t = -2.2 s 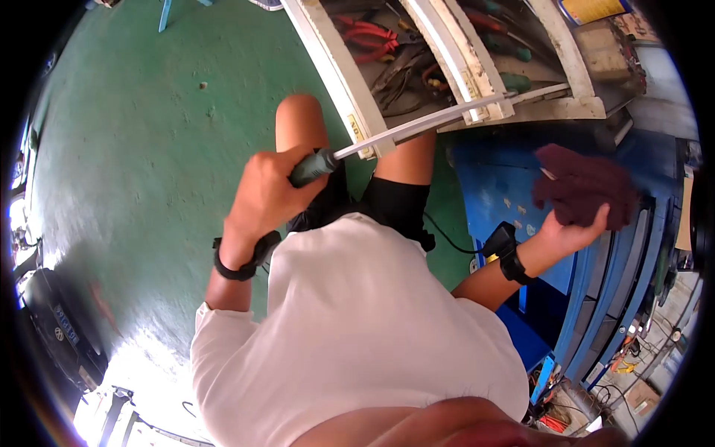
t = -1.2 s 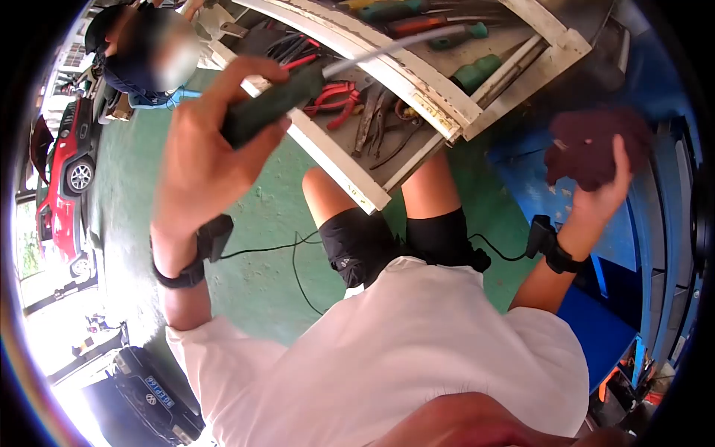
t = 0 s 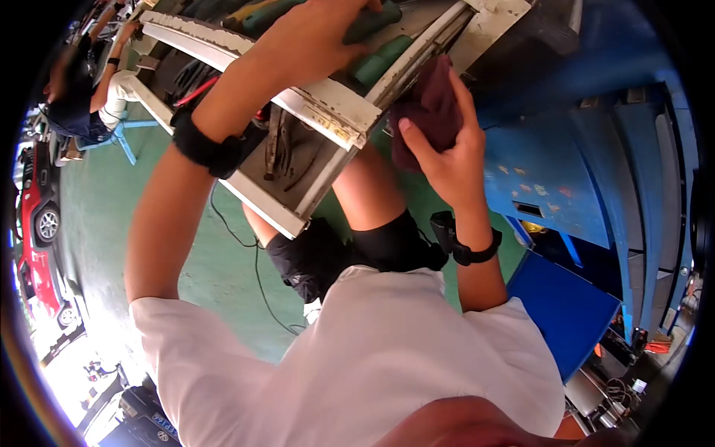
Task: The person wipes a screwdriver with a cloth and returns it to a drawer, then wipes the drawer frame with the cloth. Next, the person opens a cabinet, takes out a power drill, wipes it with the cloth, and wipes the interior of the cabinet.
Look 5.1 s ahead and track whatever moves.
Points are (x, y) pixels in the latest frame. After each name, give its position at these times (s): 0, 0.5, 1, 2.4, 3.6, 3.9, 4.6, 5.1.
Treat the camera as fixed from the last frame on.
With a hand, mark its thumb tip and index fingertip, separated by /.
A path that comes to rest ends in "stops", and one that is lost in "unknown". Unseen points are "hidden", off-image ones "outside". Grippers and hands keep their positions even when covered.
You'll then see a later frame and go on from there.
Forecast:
long screwdriver with dark green handle: (380, 18) hidden hidden (301, 116) stops
maroon cloth: (427, 114) (449, 61) (451, 80) (467, 45) (448, 54) (448, 96) (453, 52) (369, 163)
white drawer of screwdrivers: (335, 39) (351, 92) (359, 69) (351, 57) (316, 77) (306, 91) (284, 126) (283, 145)
white drawer with worn yellow label: (285, 98) (323, 124) (318, 112) (325, 119) (290, 167) (283, 182) (266, 228) (253, 226)
left hand: (364, 44)/(370, 11) (322, 98)/(295, 61) (270, 97)/(246, 86) (290, 98)/(258, 91) (272, 164)/(251, 116) (261, 177)/(239, 132) (239, 217)/(221, 171) (235, 227)/(216, 185)
right hand: (409, 121)/(450, 64) (439, 73)/(459, 25) (445, 85)/(449, 36) (461, 61)/(478, 26) (434, 79)/(448, 53) (443, 112)/(456, 88) (449, 72)/(459, 49) (390, 174)/(368, 158)

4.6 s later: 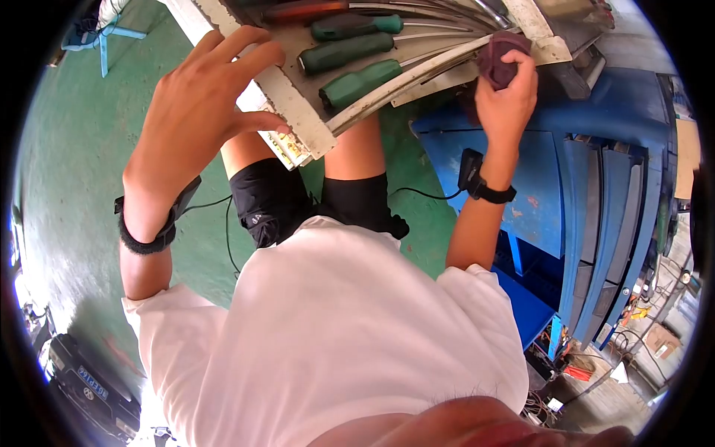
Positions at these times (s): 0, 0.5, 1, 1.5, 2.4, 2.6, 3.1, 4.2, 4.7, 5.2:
maroon cloth: (500, 58) (410, 112) (390, 117) (444, 105) (405, 108) (420, 99) (399, 110) (352, 146) (378, 126) (433, 92)
white drawer of screwdrivers: (357, 47) (346, 64) (335, 73) (332, 106) (357, 87) (360, 80) (366, 70) stops
white drawer with worn yellow label: (279, 143) (265, 141) (269, 145) (273, 158) (280, 153) (281, 151) (254, 152) stops
left hand: (263, 119)/(271, 61) (251, 130)/(256, 75) (258, 116)/(264, 65) (273, 123)/(278, 60) (278, 123)/(288, 58) (280, 119)/(281, 55) (307, 224)/(300, 225) (266, 130)/(256, 128) (235, 151)/(229, 142) (251, 134)/(280, 88)
right hand: (488, 71)/(508, 59) (420, 129)/(418, 106) (391, 135)/(384, 116) (433, 118)/(442, 94) (400, 124)/(395, 101) (410, 114)/(411, 90) (397, 126)/(390, 105) (360, 153)/(353, 129) (378, 131)/(382, 110) (419, 99)/(438, 74)

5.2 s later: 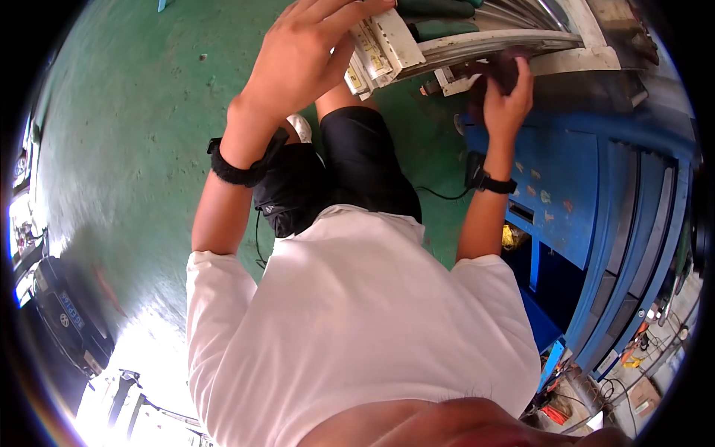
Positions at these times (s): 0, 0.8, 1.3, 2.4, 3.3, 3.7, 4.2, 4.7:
maroon cloth: (500, 72) (511, 71) (517, 59) (437, 83) (409, 95) (466, 78) (456, 82) (424, 94)
white drawer of screwdrivers: (458, 18) (458, 26) (462, 18) (462, 25) (457, 41) (459, 35) (488, 26) (530, 23)
white drawer with worn yellow label: (371, 50) (371, 50) (371, 50) (371, 50) (381, 57) (381, 66) (412, 48) (471, 38)
left hand: (342, 38)/(388, 2) (369, 20)/(386, 1) (367, 35)/(385, 4) (459, 392)/(561, 415) (384, 69)/(374, 20) (384, 48)/(369, 16) (423, 36)/(407, 16) (481, 22)/(457, 6)
right hand: (486, 75)/(508, 56) (504, 74)/(527, 54) (497, 75)/(527, 48) (428, 97)/(427, 69) (411, 113)/(406, 84) (467, 87)/(470, 63) (457, 86)/(463, 64) (418, 111)/(422, 81)

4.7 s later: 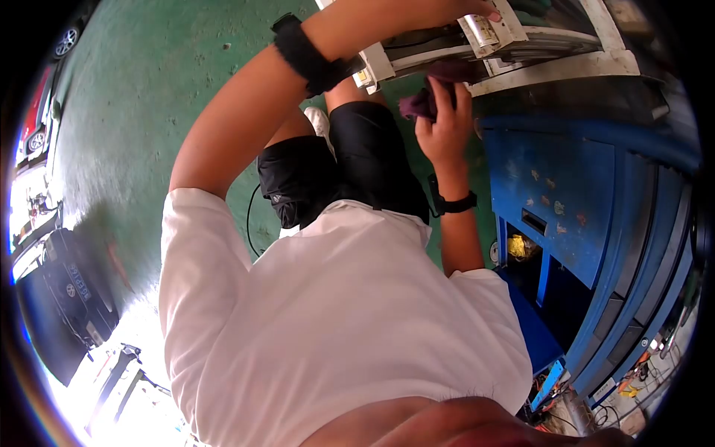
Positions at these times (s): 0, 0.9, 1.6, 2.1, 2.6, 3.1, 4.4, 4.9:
maroon cloth: (433, 89) (446, 98) (405, 103) (506, 123) (512, 144) (505, 141) outside outside
white drawer of screwdrivers: (542, 18) outside stops
white drawer with worn yellow label: (478, 31) outside stops
left hand: (488, 14)/outside outside (355, 29)/outside (350, 37)/outside (462, 190)/(484, 132) (489, 151)/(500, 138) outside outside
right hand: (427, 107)/(431, 76) (451, 103)/(453, 72) (410, 115)/(405, 87) (511, 116)/(535, 95) (523, 152)/(576, 121) (521, 171)/(557, 158) (379, 67)/(377, 42) (326, 42)/(334, 27)

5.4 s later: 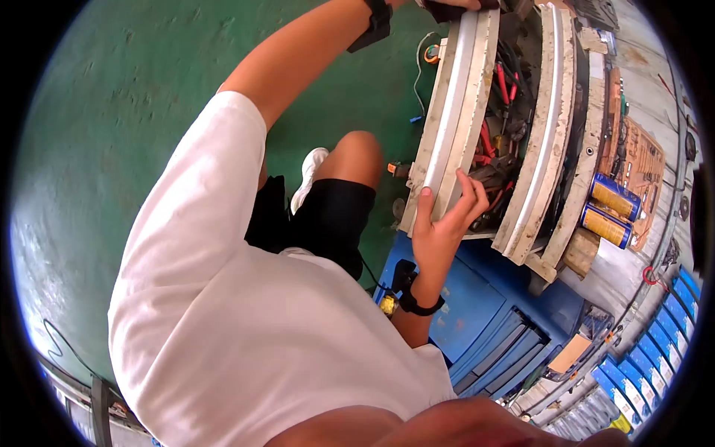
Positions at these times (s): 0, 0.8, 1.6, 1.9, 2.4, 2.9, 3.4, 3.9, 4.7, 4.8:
maroon cloth: (452, 8) (435, 26) (437, 49) (427, 116) (433, 62) (417, 136) (402, 183) (431, 87) outside outside
left hand: (472, 1)/outside (440, 9)/outside (438, 62)/(447, 39) (416, 134)/(435, 109) (421, 78)/(446, 48) (392, 156)/(435, 130) (370, 196)/(409, 195) (417, 110)/(445, 77) outside outside
right hand: (428, 190)/(461, 171) (420, 192)/(452, 174) (419, 191)/(446, 173) (421, 191)/(450, 174) (423, 193)/(464, 177) (426, 193)/(465, 176) (452, 204)/(500, 190) (428, 190)/(477, 172) (426, 192)/(473, 168) (428, 193)/(472, 166)

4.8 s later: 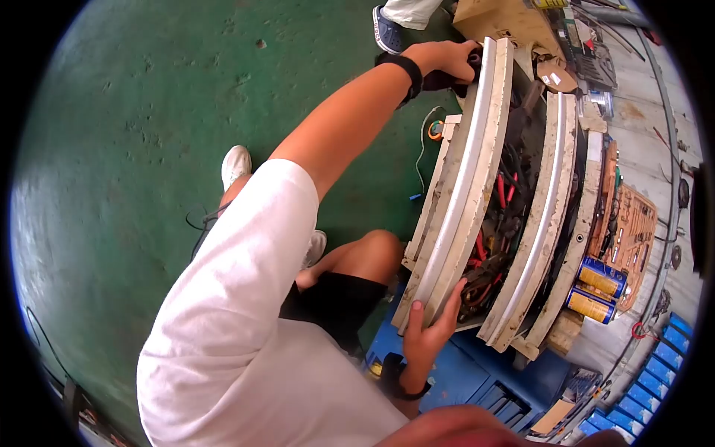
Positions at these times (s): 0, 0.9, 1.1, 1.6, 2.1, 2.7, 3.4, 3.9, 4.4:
maroon cloth: (466, 67) (414, 234) (451, 211) (432, 289) (452, 286) (466, 279) (437, 390) (465, 407) (424, 426)
blue cabinet door with stickers: (456, 374) (456, 374) (456, 374) (456, 374) (456, 374) (456, 374) (433, 384) (426, 407) (443, 397)
left hand: (463, 79)/(477, 47) (392, 254)/(434, 218) (432, 235)/(466, 195) (414, 304)/(450, 275) (438, 297)/(465, 279) (457, 291)/(490, 260) (425, 397)/(451, 382) (459, 401)/(473, 411) (407, 420)/(416, 431)
right hand: (421, 302)/(464, 278) (428, 298)/(467, 281) (431, 298)/(474, 285) (443, 314)/(470, 312) (460, 336)/(467, 336) (432, 396)/(441, 398) (435, 411)/(436, 411) (404, 422)/(401, 422) (391, 412)/(387, 413)

